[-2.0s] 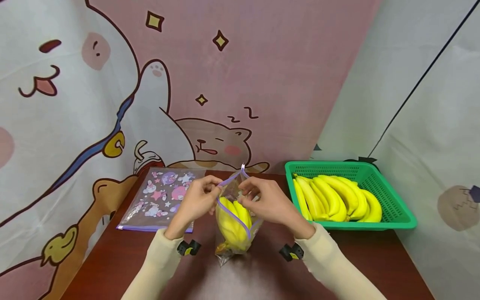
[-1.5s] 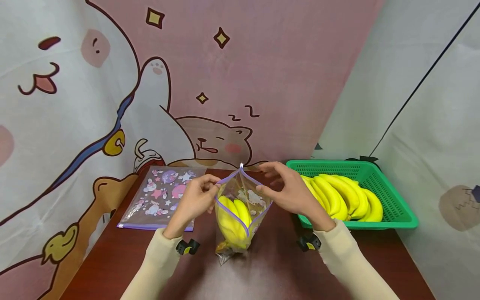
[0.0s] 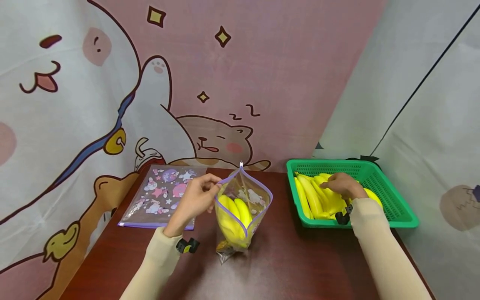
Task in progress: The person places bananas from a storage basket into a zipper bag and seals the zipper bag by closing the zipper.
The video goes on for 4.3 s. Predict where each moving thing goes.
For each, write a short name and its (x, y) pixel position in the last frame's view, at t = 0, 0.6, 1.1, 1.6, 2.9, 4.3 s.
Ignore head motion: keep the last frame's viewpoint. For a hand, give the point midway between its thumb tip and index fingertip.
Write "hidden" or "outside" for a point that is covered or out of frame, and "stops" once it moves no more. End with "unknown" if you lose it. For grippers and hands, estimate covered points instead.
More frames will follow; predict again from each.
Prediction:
bunch of yellow bananas: (331, 201) (331, 201) (332, 202) hidden (322, 182) (283, 170)

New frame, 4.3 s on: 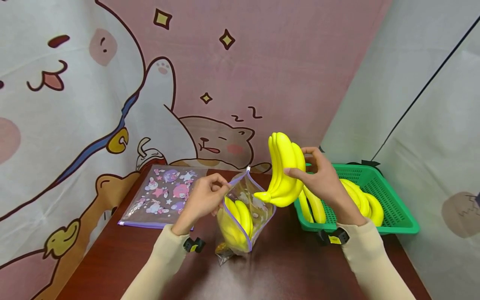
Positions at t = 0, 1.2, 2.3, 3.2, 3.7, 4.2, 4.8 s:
bunch of yellow bananas: (285, 171) (253, 198) (247, 223) (246, 218) stops
right hand: (297, 161) (259, 196) (251, 202) (274, 176) (296, 168) (313, 172) (319, 188)

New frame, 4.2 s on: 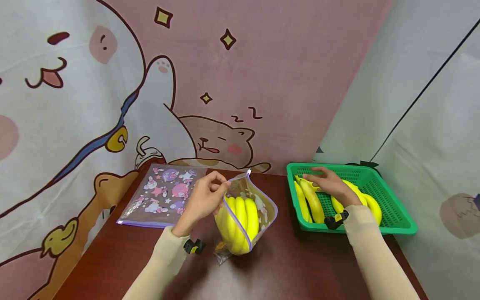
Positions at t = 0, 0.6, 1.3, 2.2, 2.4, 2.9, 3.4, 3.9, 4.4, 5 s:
single yellow banana: (313, 202) (313, 202) (313, 202) (317, 198) (318, 196) (322, 189) (320, 183) (311, 177) (292, 177) (266, 194)
right hand: (313, 172) (318, 188) (320, 197) (323, 193) (323, 192) (327, 185) (325, 177) (313, 171) (295, 168) (270, 186)

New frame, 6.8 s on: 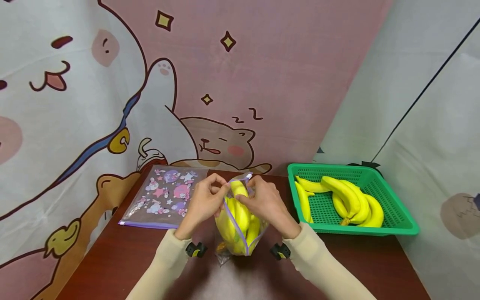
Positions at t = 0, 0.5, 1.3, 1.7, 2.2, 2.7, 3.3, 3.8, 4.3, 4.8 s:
clear zipper bag with purple zip: (240, 219) (239, 217) (242, 217) (241, 215) (248, 213) (258, 212) (256, 222) stops
left hand: (234, 187) (230, 186) (227, 182) (224, 180) (224, 176) (226, 189) (218, 197) (224, 193) stops
right hand: (248, 194) (248, 201) (259, 243) (263, 227) (279, 207) (304, 194) (308, 194) (308, 194) (303, 186) (265, 184)

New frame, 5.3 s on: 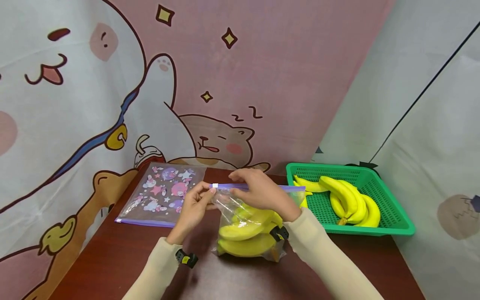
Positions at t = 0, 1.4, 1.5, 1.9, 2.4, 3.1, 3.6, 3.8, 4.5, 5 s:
left hand: (220, 191) (219, 193) (217, 193) (218, 192) (233, 194) (231, 193) (231, 192) (230, 191) stops
right hand: (235, 185) (224, 192) (226, 192) (238, 194) (237, 195) (239, 197) (246, 196) (250, 195) (263, 196) (273, 198)

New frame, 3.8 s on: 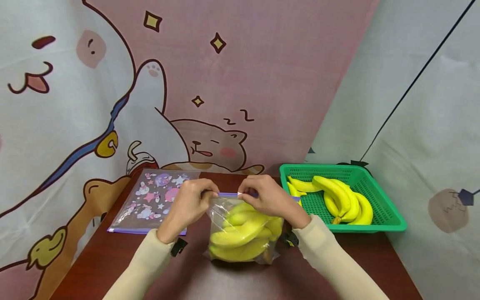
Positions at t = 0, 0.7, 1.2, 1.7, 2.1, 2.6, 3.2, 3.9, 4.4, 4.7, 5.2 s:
clear zipper bag with purple zip: (243, 228) (242, 227) (243, 227) (243, 227) (243, 228) (243, 228) (243, 225) (243, 225) (240, 209) (239, 206) (244, 200)
left hand: (223, 194) (220, 192) (220, 192) (220, 193) (220, 193) (219, 194) (219, 190) (228, 232) (220, 213) (220, 203) (230, 193)
right hand: (243, 198) (257, 198) (267, 200) (276, 201) (283, 202) (293, 203) (294, 199) (283, 185) (279, 190) (261, 211) (256, 211)

